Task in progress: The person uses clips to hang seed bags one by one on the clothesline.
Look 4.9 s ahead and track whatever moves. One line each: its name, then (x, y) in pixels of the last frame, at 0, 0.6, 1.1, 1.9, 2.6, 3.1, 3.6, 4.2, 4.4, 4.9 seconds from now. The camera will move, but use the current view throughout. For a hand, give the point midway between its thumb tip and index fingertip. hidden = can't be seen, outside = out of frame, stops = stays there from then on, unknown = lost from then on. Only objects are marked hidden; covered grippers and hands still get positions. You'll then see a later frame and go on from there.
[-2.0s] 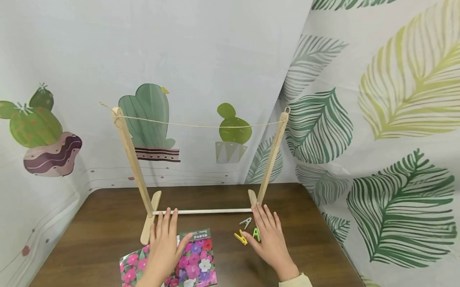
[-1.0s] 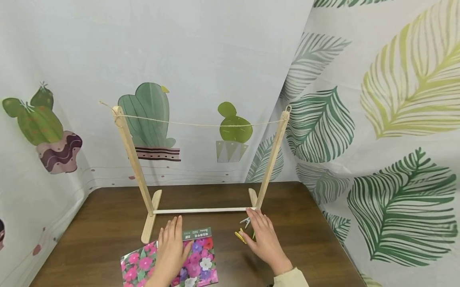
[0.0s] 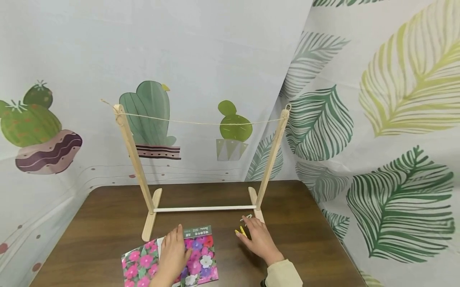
left hand: (187, 238) (186, 244) (186, 251) (188, 259) (189, 259) (186, 257) (186, 255) (186, 249) stops

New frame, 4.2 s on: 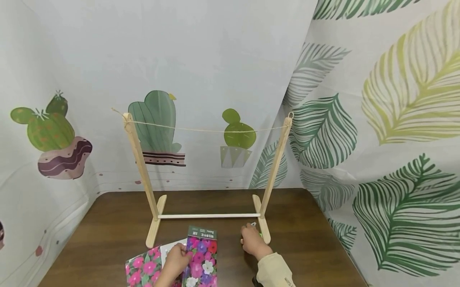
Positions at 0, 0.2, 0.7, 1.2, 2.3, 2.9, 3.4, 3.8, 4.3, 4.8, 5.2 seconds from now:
purple and pink petunia seed packet with dark green band: (201, 258) (200, 257) (200, 257) (198, 256) (191, 248) (186, 237) (181, 229) (176, 221) (171, 210) (167, 198) (165, 190)
yellow clothespin: (242, 240) (242, 239) (241, 238) (240, 237) (235, 232) hidden hidden hidden hidden (222, 195) (220, 188)
left hand: (189, 255) (189, 255) (188, 253) (185, 252) (179, 244) (173, 234) (166, 225) (161, 216) (155, 203) (150, 193) (147, 185)
right hand: (244, 240) (244, 240) (242, 239) (241, 238) (235, 231) (234, 223) (232, 217) (228, 206) (224, 198) (222, 192) (219, 185)

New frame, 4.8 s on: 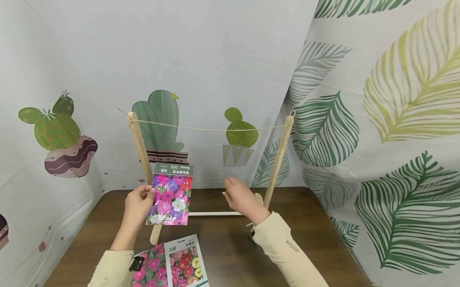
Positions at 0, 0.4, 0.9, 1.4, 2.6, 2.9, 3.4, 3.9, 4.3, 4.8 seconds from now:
purple and pink petunia seed packet with dark green band: (170, 195) (168, 188) (169, 185) (172, 185) (175, 191) (171, 195) (175, 185) (181, 191) (181, 187) (175, 191)
yellow clothespin: (224, 193) (222, 186) (223, 182) (224, 183) (225, 182) (225, 183) (225, 183) (227, 183) (229, 180) (225, 171)
left hand: (153, 191) (151, 183) (152, 180) (156, 184) (162, 184) stops
right hand: (224, 190) (222, 183) (221, 181) (222, 182) (223, 183) (223, 183) (223, 183) (224, 183) (226, 181) (222, 172)

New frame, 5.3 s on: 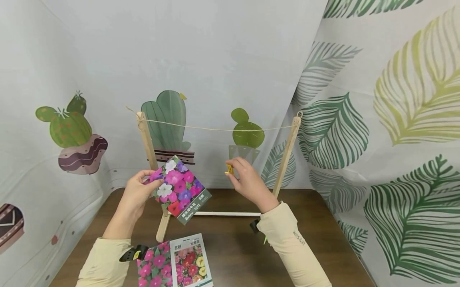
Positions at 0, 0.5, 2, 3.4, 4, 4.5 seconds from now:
purple and pink petunia seed packet with dark green band: (180, 189) (171, 187) (168, 168) (167, 152) stops
yellow clothespin: (230, 169) (226, 164) (201, 138) (168, 116) (168, 120) (169, 122)
left hand: (161, 177) (161, 169) (156, 148) (151, 134) stops
right hand: (227, 170) (223, 165) (200, 138) (168, 113) stops

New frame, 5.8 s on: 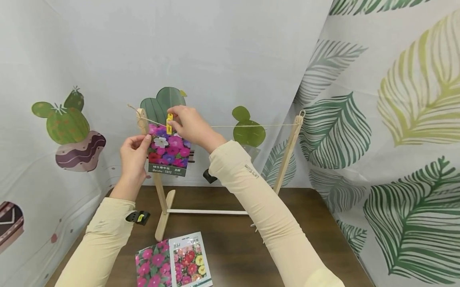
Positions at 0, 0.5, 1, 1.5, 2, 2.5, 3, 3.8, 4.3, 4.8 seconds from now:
left hand: (147, 136) (149, 136) (143, 136) (142, 144) (141, 160) (163, 185) (172, 204) (178, 226) (177, 239) (176, 251)
right hand: (167, 117) (171, 118) (186, 122) (197, 131) (210, 144) (221, 160) (230, 172) (246, 191) (249, 207) (254, 219)

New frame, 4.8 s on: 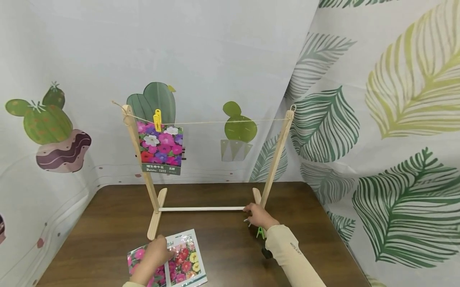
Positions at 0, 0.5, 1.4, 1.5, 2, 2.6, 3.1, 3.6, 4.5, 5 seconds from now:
white seed packet with red and yellow flowers: (183, 258) (183, 259) (183, 257) (183, 256) (182, 253) (182, 251) (181, 241) (183, 232) (183, 208) (186, 194)
pale gray clothespin: (248, 220) (247, 219) (246, 218) (246, 218) (243, 215) (240, 211) (238, 209) (236, 205) (232, 189) (231, 182)
left hand: (169, 250) (168, 254) (167, 253) (168, 253) (167, 246) (170, 238) (170, 229) (171, 220) (170, 197) (172, 184)
right hand: (247, 215) (248, 223) (245, 222) (245, 221) (242, 217) (239, 211) (236, 208) (234, 204) (230, 189) (229, 183)

